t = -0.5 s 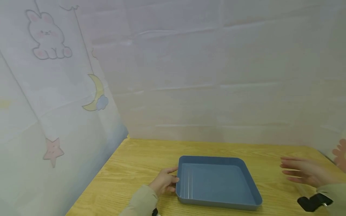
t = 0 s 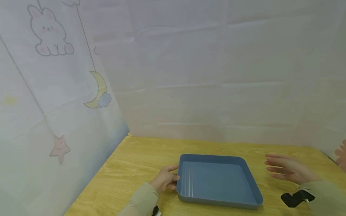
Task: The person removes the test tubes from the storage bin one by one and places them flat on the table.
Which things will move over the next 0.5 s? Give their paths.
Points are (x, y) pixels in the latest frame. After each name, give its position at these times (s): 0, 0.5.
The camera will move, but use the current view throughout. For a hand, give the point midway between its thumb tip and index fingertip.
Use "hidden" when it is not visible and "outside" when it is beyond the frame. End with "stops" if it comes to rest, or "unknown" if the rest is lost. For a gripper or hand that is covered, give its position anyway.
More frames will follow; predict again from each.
right hand: (273, 159) (255, 156)

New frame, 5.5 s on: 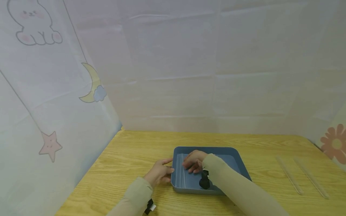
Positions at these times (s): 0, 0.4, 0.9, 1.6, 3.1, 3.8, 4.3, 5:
clear test tube: (184, 172) (186, 171) (196, 169) (204, 167) (216, 168) (228, 170) (235, 170) (244, 172)
right hand: (187, 164) (188, 164) (196, 158) (203, 156) (214, 157) (227, 158) (235, 158) (241, 160)

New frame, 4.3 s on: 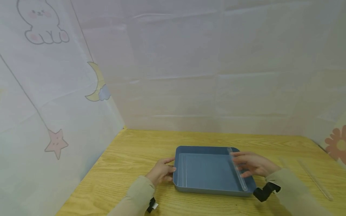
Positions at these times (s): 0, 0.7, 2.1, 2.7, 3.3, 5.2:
clear test tube: (238, 169) (247, 171) (265, 175) (271, 177) (279, 181) hidden
right hand: (237, 157) (243, 159) (260, 160) (267, 163) (273, 167) unknown

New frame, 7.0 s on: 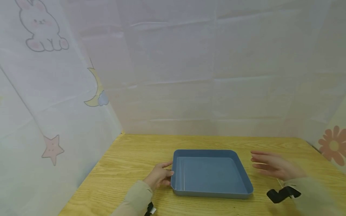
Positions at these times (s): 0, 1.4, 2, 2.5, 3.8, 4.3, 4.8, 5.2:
clear test tube: (182, 175) (182, 175) (182, 175) (182, 175) (177, 172) (179, 171) (191, 169) (202, 167)

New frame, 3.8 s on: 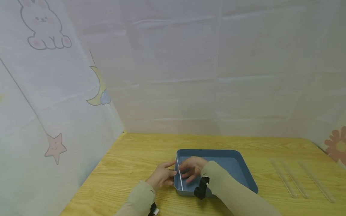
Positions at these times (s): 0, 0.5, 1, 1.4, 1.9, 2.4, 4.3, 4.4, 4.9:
clear test tube: (180, 172) (182, 171) (194, 169) (205, 167) (219, 169) (230, 168) (272, 175) (272, 176) (270, 179)
right hand: (184, 169) (185, 164) (196, 160) (207, 158) (219, 158) (232, 158) (273, 168) (272, 169) (272, 172)

